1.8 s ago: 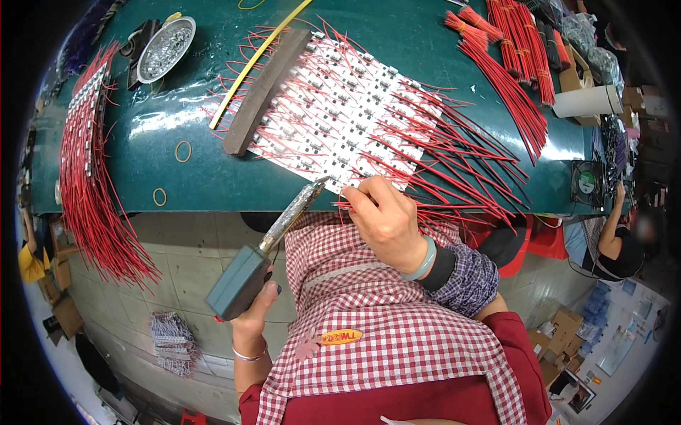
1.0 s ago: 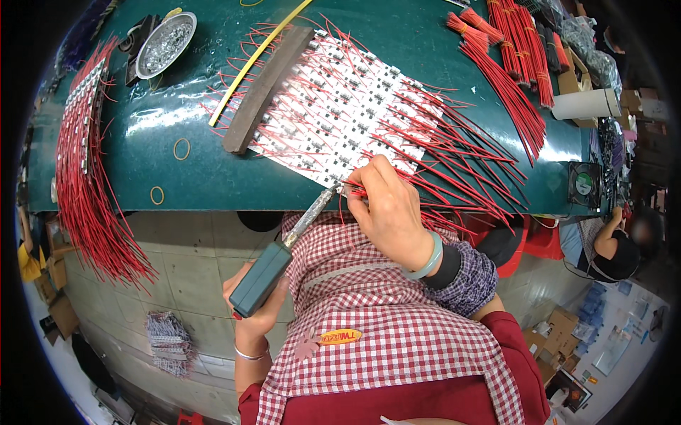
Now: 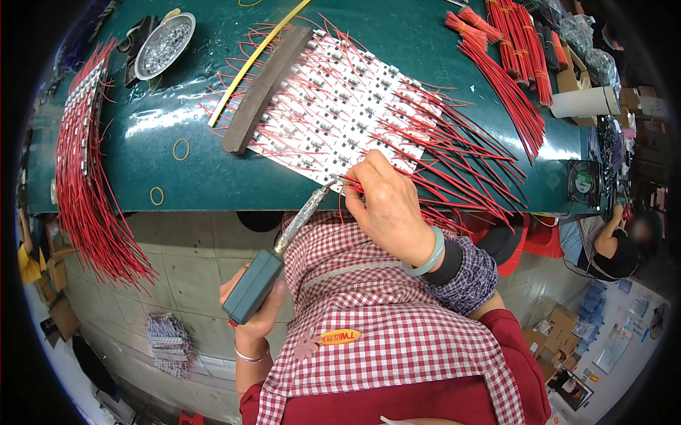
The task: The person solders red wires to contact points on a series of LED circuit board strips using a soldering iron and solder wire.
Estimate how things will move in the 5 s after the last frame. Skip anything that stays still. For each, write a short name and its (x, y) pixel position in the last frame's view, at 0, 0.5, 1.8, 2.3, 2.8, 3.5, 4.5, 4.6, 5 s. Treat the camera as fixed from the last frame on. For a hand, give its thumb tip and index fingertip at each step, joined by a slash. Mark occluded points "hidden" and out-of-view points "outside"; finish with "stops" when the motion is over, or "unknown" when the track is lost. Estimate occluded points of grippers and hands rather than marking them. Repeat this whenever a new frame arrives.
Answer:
teal soldering gun: (270, 260) (156, 212) (115, 141) stops
long yellow strip: (251, 56) (251, 56) (251, 56) (275, 29) (266, 223) (259, 231) (302, 145) (309, 132) (329, 99)
left hand: (279, 285)/(269, 274) (186, 234)/(175, 213) (176, 119)/(166, 118) (231, 86)/(220, 84) (225, 296)/(233, 307) (229, 298)/(237, 310) (259, 227)/(262, 237) (263, 215)/(265, 225) (276, 181)/(275, 182)
right hand: (353, 194)/(356, 183) (354, 189)/(358, 180) (468, 63)/(482, 52) (367, 149)/(357, 119) (363, 154)/(347, 121) unknown

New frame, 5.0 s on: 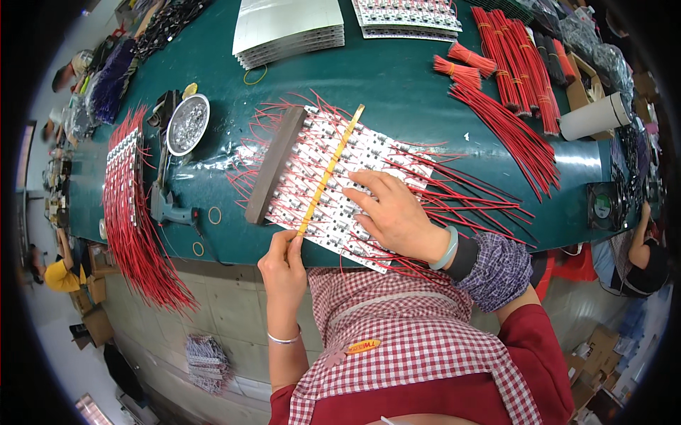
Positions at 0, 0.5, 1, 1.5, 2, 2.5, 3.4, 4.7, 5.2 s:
long yellow strip: (330, 170) (318, 195) (317, 194) (318, 197) (320, 194) (312, 200) (317, 192) (340, 178) (345, 181)
left hand: (296, 237)/(296, 237) (283, 267)/(284, 265) (283, 263)/(286, 261) (281, 266)/(282, 263) (284, 263)/(284, 261) (278, 272)/(278, 270) (283, 262)/(285, 259) (303, 243)/(307, 226) (318, 249)/(316, 240)
right hand: (361, 216)/(347, 190) (359, 219)/(349, 193) (377, 200)/(366, 175) (359, 118)/(363, 117) (363, 119)/(362, 116) (358, 123)/(363, 119) (363, 124)/(369, 123) (388, 120)/(373, 117) (386, 118)/(371, 118)

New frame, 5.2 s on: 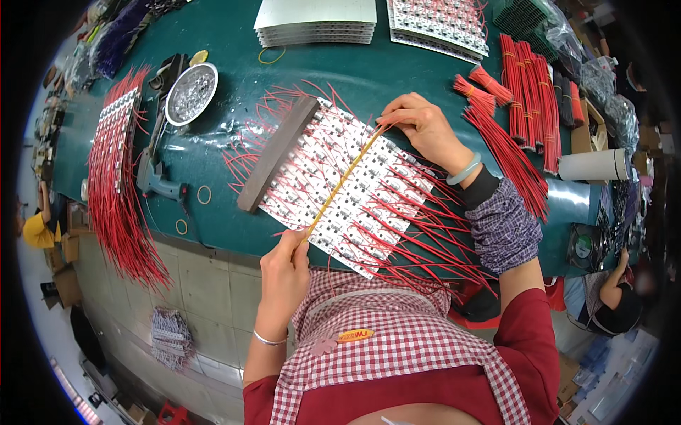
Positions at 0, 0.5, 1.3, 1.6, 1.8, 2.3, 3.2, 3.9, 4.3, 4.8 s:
teal soldering gun: (148, 170) (148, 170) (148, 170) (148, 170) (148, 170) (148, 170) (148, 170) (150, 169) (127, 198) (207, 191)
long yellow strip: (343, 181) (350, 184) (354, 188) (355, 187) (358, 178) (268, 99) (287, 85) stops
handful of long red wires: hidden hidden hidden hidden hidden hidden (519, 169) (524, 149) (452, 191) (447, 191)
left hand: (305, 245)/(305, 235) (311, 250)/(313, 235) (305, 268)/(315, 237) (306, 265)/(316, 235) (304, 262)/(317, 234) (230, 181)/(233, 153) (188, 190)/(185, 167) (169, 174)/(162, 199) (156, 204)/(155, 216) (220, 228)/(212, 186)
right hand: (395, 125)/(380, 122) (399, 128)/(387, 126) (402, 153)/(392, 134) (403, 150)/(398, 137) (422, 147)/(400, 127) (402, 240)/(376, 224) (491, 139)/(495, 129) (456, 137)/(459, 135) (401, 155)/(405, 143) (396, 156)/(399, 146)

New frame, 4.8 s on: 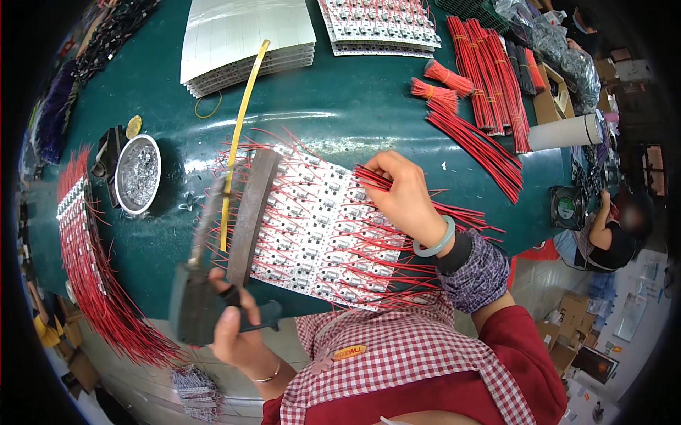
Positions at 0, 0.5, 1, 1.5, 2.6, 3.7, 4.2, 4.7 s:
teal soldering gun: (197, 287) (254, 253) (288, 249) (306, 241) (298, 247) (302, 248) (285, 256) (286, 257)
left hand: (223, 313)/(196, 272) (276, 286)/(252, 247) (310, 285)/(293, 266) (317, 270)/(301, 259) (307, 276)/(292, 264) (311, 275)/(296, 269) (303, 284)/(283, 272) (302, 286)/(282, 276)
right hand: (368, 181)/(369, 170) (375, 192)/(365, 179) (371, 200)/(359, 181) (368, 201)/(356, 181) (366, 202)/(359, 185) (365, 203)/(359, 184) (372, 209)/(359, 182) (374, 210)/(353, 184)

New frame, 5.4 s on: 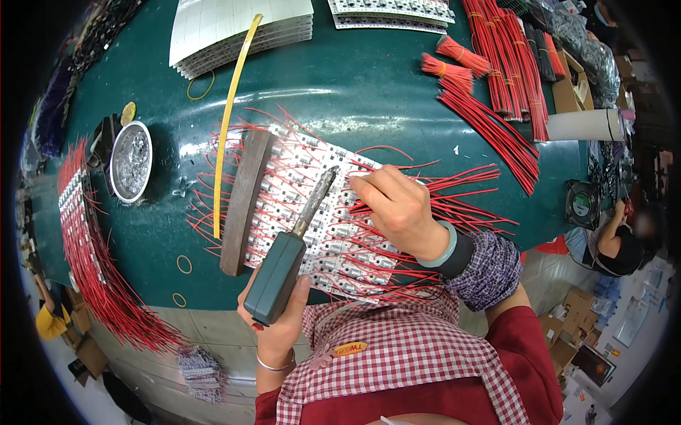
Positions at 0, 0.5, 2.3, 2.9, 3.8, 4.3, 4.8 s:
teal soldering gun: (287, 249) (294, 249) (292, 254) (301, 251) (303, 246) (200, 312) (266, 273)
left hand: (303, 274)/(285, 257) (306, 275)/(291, 262) (306, 280)/(291, 272) (309, 280)/(296, 277) (312, 275)/(297, 268) (237, 330)/(206, 307) (285, 302)/(266, 281)
right hand: (376, 197)/(357, 180) (368, 198)/(350, 179) (364, 198)/(354, 182) (363, 200)/(351, 180) (363, 200)/(354, 181) (365, 199)/(350, 179) (364, 212)/(350, 196)

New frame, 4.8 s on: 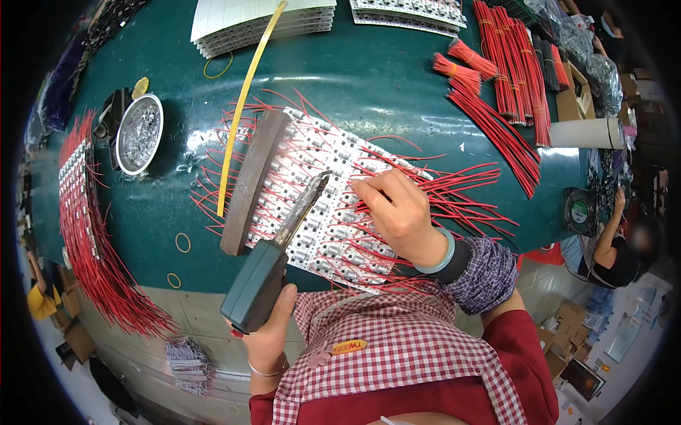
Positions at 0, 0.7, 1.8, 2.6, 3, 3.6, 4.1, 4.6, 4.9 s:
teal soldering gun: (267, 257) (281, 250) (291, 252) (299, 252) (302, 252) (282, 260) (271, 262) (282, 264) (283, 262)
handful of long red wires: (429, 192) (428, 194) (425, 195) (424, 196) (424, 197) (438, 194) (434, 232) (426, 224) (423, 224)
left hand: (285, 288)/(266, 265) (296, 282)/(279, 265) (304, 280)/(291, 270) (307, 281)/(294, 274) (310, 280)/(299, 277) (297, 288)/(279, 272) (285, 287)/(269, 269) (298, 290)/(282, 277) (297, 290)/(282, 276)
right hand: (370, 201)/(358, 182) (366, 202)/(356, 181) (361, 204)/(356, 185) (358, 206)/(354, 188) (359, 207)/(355, 188) (393, 199)/(369, 182) (376, 223)/(358, 186) (364, 216)/(351, 197) (360, 217)/(349, 197)

